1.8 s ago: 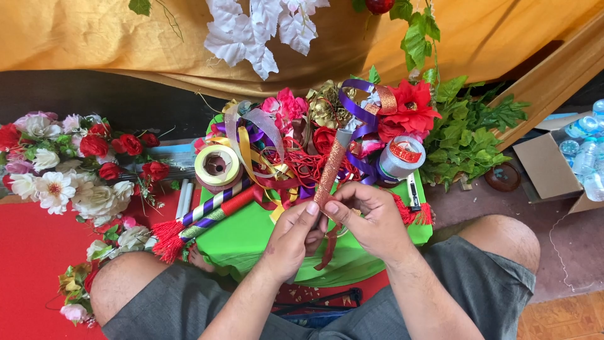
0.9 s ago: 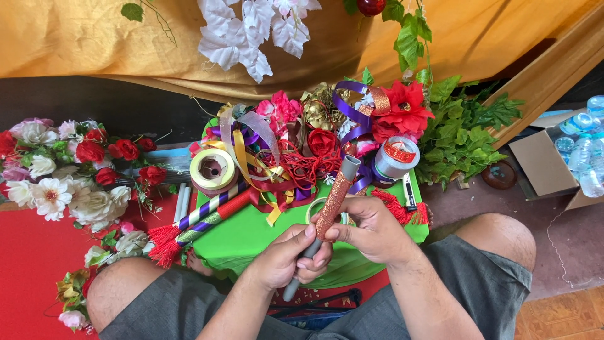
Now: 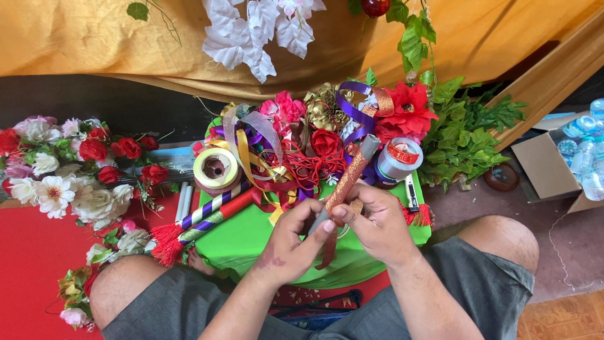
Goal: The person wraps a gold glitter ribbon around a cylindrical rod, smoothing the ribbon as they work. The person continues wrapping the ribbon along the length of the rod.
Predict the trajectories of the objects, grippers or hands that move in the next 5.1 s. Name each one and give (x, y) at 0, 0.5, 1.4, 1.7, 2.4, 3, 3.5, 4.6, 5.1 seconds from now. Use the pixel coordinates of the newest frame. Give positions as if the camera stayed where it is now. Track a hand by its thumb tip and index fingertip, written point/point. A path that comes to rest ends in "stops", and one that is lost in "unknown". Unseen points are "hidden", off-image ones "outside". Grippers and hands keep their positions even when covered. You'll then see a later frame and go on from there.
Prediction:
gray cylindrical rod: (333, 203) (327, 187) (325, 192) (326, 190) (329, 200) (332, 184) (329, 180) stops
copper-gold glitter ribbon: (344, 185) (333, 174) (332, 177) (333, 174) (340, 179) (344, 164) (337, 162) stops
left hand: (332, 223)/(328, 226) (320, 211)/(328, 217) (315, 209)/(325, 213) (313, 209)/(325, 215) (314, 210)/(333, 229) (322, 209)/(330, 211) (312, 205)/(327, 220) (311, 206)/(324, 204) (313, 211)/(319, 204)
right hand: (332, 208)/(330, 203) (327, 206)/(332, 208) (326, 206)/(331, 208) (325, 207)/(329, 208) (320, 215)/(317, 214) (322, 202)/(327, 207) (325, 204)/(328, 209) (321, 206)/(326, 212) (322, 205)/(327, 207)

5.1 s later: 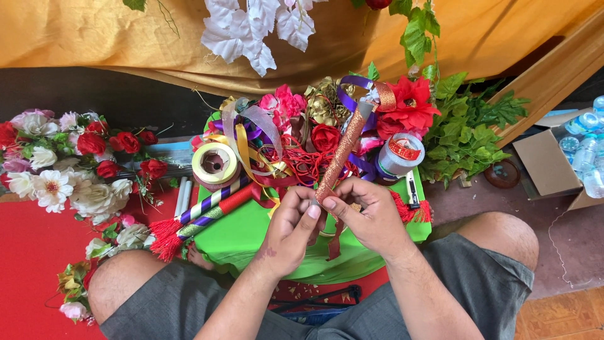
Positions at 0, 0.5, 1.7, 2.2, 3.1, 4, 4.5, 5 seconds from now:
gray cylindrical rod: (333, 173) (336, 173) (338, 165) (338, 165) (343, 170) (356, 164) (352, 158) (355, 156)
copper-gold glitter ribbon: (341, 158) (342, 159) (347, 151) (347, 151) (351, 155) (370, 144) (365, 142) (365, 141)
left hand: (314, 207)/(320, 200) (315, 205)/(329, 208) (315, 204)/(317, 201) (315, 202)/(324, 205) (313, 204)/(331, 218) (323, 210)/(329, 209) (320, 206)/(326, 206) (320, 204)/(330, 211)
right hand: (324, 201)/(329, 203) (315, 207)/(321, 205) (326, 197)/(330, 203) (329, 198)/(333, 204) (312, 207)/(318, 200) (333, 194)/(342, 202) stops

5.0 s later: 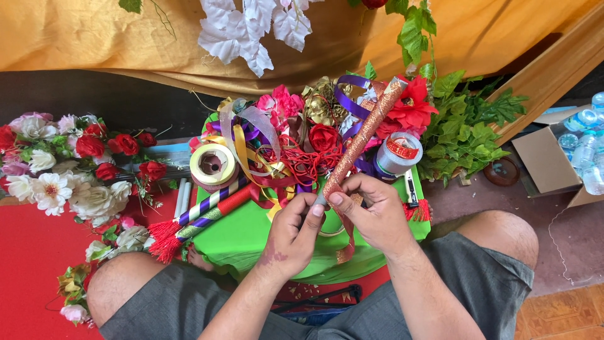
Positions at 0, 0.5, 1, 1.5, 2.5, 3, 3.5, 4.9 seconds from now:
gray cylindrical rod: (351, 155) (351, 154) (354, 155) (357, 158) (340, 149) (343, 149) (355, 159) (339, 146)
copper-gold glitter ribbon: (361, 140) (361, 140) (363, 139) (364, 146) (344, 139) (347, 141) (359, 153) (342, 137)
left hand: (317, 204)/(327, 210) (315, 204)/(329, 210) (317, 209)/(332, 217) (315, 209)/(336, 225) (310, 200)/(320, 206) (311, 203)/(322, 210) (315, 208)/(332, 221) (311, 204)/(319, 201)
right hand: (330, 196)/(336, 200) (330, 198)/(336, 201) (330, 200)/(337, 200) (321, 206)/(327, 198) (325, 201)/(329, 208) (326, 199)/(332, 206) (326, 214)/(329, 206) (322, 203)/(325, 206)

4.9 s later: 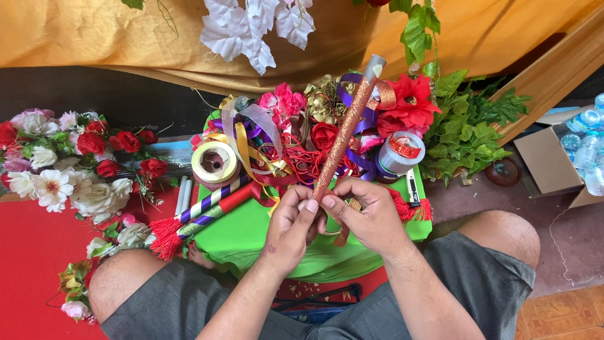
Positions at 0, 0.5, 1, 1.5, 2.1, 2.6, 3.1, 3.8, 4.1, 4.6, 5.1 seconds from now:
gray cylindrical rod: (341, 144) (342, 144) (356, 150) (377, 152) (358, 138) (361, 135) (366, 137) (377, 142) (366, 137) (352, 129) (358, 128)
copper-gold glitter ribbon: (344, 135) (346, 136) (361, 144) (391, 139) (370, 125) (369, 124) (372, 128) (386, 131) (374, 127) (359, 118) (362, 120)
left hand: (313, 202)/(320, 199) (310, 202)/(317, 199) (316, 207)/(323, 213) (324, 207)/(324, 197) (312, 202)/(319, 201) (312, 200)/(329, 210) (314, 201)/(332, 220) (323, 210)/(327, 203) (317, 204)/(322, 200) (308, 199)/(318, 199) (312, 205)/(327, 206)
right hand: (323, 200)/(326, 204) (323, 206)/(328, 209) (319, 210)/(320, 207) (332, 193)/(337, 192) (331, 192)/(334, 199) (327, 197)/(330, 200) (330, 198)/(326, 197) (331, 192)/(333, 194) (328, 191)/(332, 196) stops

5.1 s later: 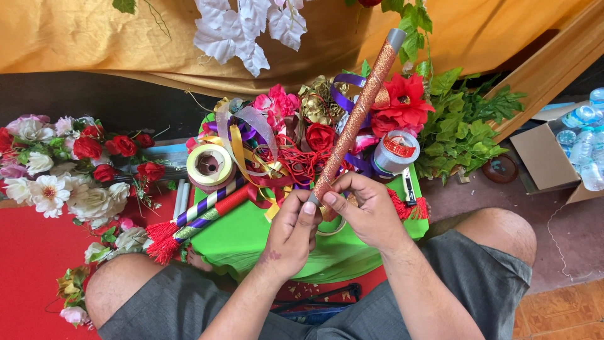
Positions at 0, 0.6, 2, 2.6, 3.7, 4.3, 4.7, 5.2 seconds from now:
gray cylindrical rod: (351, 127) (358, 135) (357, 119) (366, 125) (351, 121) (349, 117) (352, 123) (369, 123)
copper-gold glitter ribbon: (355, 120) (361, 129) (361, 113) (370, 116) (356, 111) (353, 108) (354, 116) (373, 115)
left hand: (307, 205)/(323, 206) (309, 206)/(330, 218) (308, 205)/(325, 213) (312, 212)/(325, 231) (313, 204)/(326, 211) (310, 206)/(327, 221) (312, 217)/(325, 236) (322, 211)/(329, 210)
right hand: (322, 196)/(324, 199) (322, 205)/(318, 201) (325, 198)/(329, 200) (329, 207)/(330, 201) (318, 199)/(323, 198) (319, 200)/(322, 199) (325, 209)/(316, 192) (324, 196)/(327, 193)

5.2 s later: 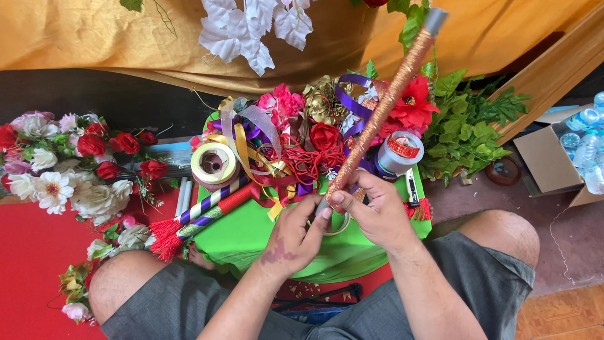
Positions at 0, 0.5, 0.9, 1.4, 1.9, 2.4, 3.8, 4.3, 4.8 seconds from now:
gray cylindrical rod: (374, 123) (365, 123) (361, 121) (363, 120) (387, 129) (385, 125) (380, 118) (377, 112) (288, 153)
copper-gold glitter ribbon: (378, 115) (369, 116) (364, 115) (365, 114) (391, 123) (391, 119) (383, 114) (379, 108) (289, 158)
left hand: (326, 211)/(333, 209) (322, 209)/(337, 218) (318, 208)/(335, 222) (313, 208)/(330, 230) (310, 201)/(326, 216) (314, 204)/(331, 226) (321, 211)/(333, 228) (320, 210)/(338, 222) (285, 194)/(301, 172)
right hand: (328, 196)/(331, 192) (327, 197)/(333, 191) (328, 204)/(330, 194) (324, 208)/(325, 200) (329, 203)/(326, 193) (322, 208)/(321, 190) (328, 210)/(332, 195) (323, 212)/(326, 196) (306, 243)/(303, 236)

